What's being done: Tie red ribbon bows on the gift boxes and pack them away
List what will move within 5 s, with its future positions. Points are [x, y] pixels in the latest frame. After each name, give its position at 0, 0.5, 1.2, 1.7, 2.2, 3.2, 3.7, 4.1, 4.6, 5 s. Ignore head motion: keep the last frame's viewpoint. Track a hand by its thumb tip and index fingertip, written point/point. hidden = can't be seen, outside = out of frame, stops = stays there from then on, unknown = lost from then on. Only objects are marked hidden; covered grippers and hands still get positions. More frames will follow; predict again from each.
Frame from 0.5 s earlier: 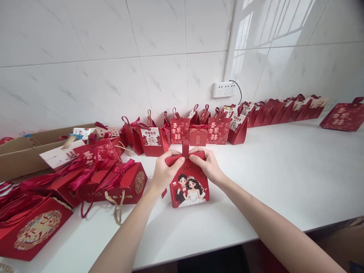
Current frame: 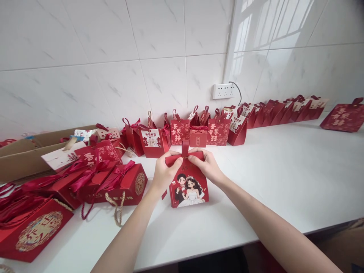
red gift box with bride and groom picture: [188, 183] [189, 161] [193, 157] [190, 153] [194, 167] [193, 162] [193, 167] [194, 168] [188, 184] [187, 184]
left hand: [181, 156]/[181, 157] [168, 148]/[175, 146] [187, 162]/[181, 148] [183, 165]/[178, 142] [183, 160]/[185, 152] [189, 169]/[185, 153] [191, 176]/[188, 159] [191, 176]/[190, 160] [176, 152]/[176, 156] [174, 151]/[173, 158]
right hand: [189, 158]/[187, 154] [194, 149]/[190, 153] [196, 146]/[186, 149] [201, 146]/[195, 149] [202, 147]/[195, 151] [200, 146]/[198, 148] [199, 151]/[196, 152] [199, 152]/[196, 153] [188, 165]/[184, 165] [188, 166]/[182, 166]

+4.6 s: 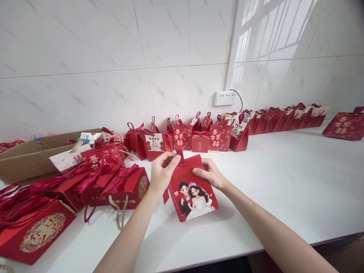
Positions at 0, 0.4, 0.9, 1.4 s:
red gift box with bride and groom picture: [192, 189] [191, 189] [193, 195] [197, 162]
left hand: [180, 156]/[179, 160] [177, 156]/[177, 162] [177, 155]/[175, 164] [164, 150]/[173, 153]
right hand: [191, 170]/[187, 170] [191, 170]/[186, 170] [190, 168]/[188, 173] [202, 150]/[199, 154]

